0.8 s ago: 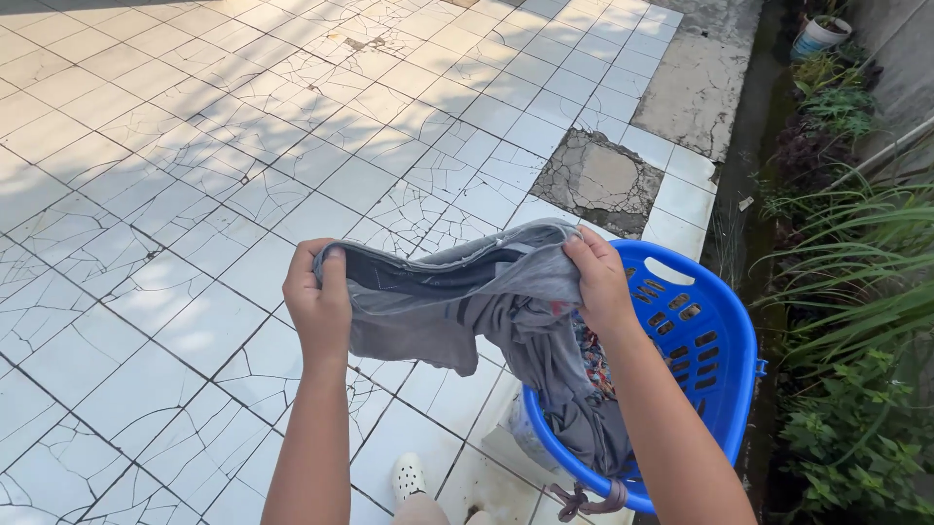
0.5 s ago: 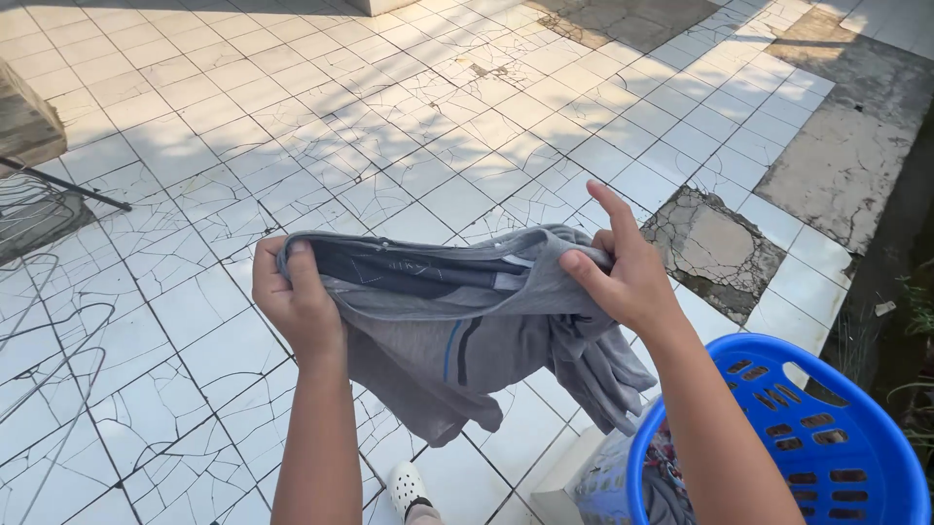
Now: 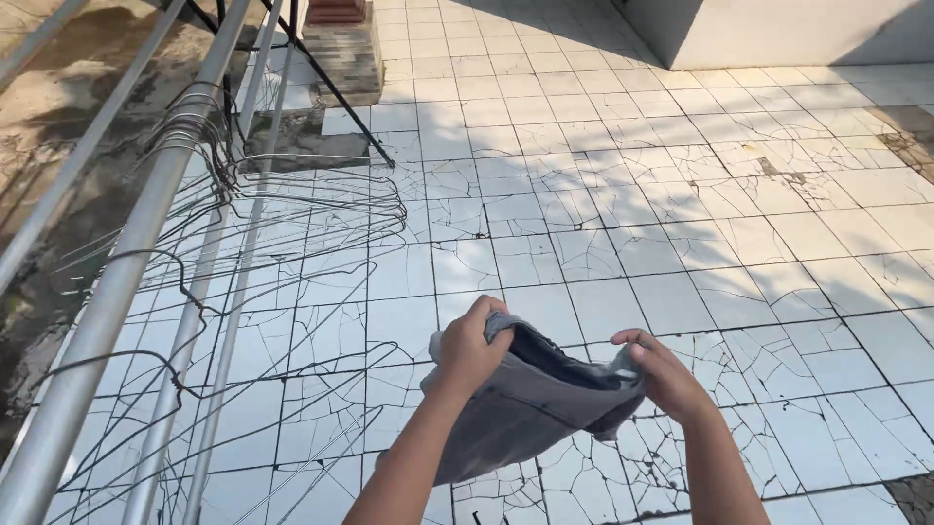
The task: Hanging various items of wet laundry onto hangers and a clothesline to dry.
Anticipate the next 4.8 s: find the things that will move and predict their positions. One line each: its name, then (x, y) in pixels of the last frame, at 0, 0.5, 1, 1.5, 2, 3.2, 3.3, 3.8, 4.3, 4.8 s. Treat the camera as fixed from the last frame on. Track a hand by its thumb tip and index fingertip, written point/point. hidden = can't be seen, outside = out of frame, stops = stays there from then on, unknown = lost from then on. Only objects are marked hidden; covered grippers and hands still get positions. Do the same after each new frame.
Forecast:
gray T-shirt: (525, 401) (404, 370) (339, 384) (330, 394) (386, 276) (453, 111) (470, 106) (469, 59) (401, 37) (375, 5)
dark wire hanger: hidden (270, 224) (248, 182) (388, 130) (481, 117) (477, 77) (472, 77) (478, 29) (402, 4) outside
left hand: (509, 327)/(502, 313) (368, 360)/(368, 356) (341, 320)/(338, 316) (349, 291)/(351, 291) (389, 196)/(387, 197) (388, 75)/(383, 71) (407, 71)/(401, 69) (420, 49)/(411, 53) (367, 14)/(358, 19) outside
right hand: (626, 353)/(618, 347) (413, 250)/(412, 250) (173, 144)/(176, 153) (346, 102)/(354, 108) (500, 108)/(485, 131) (473, 51)/(477, 64) (464, 49)/(471, 61) (475, 4)/(481, 18) outside outside

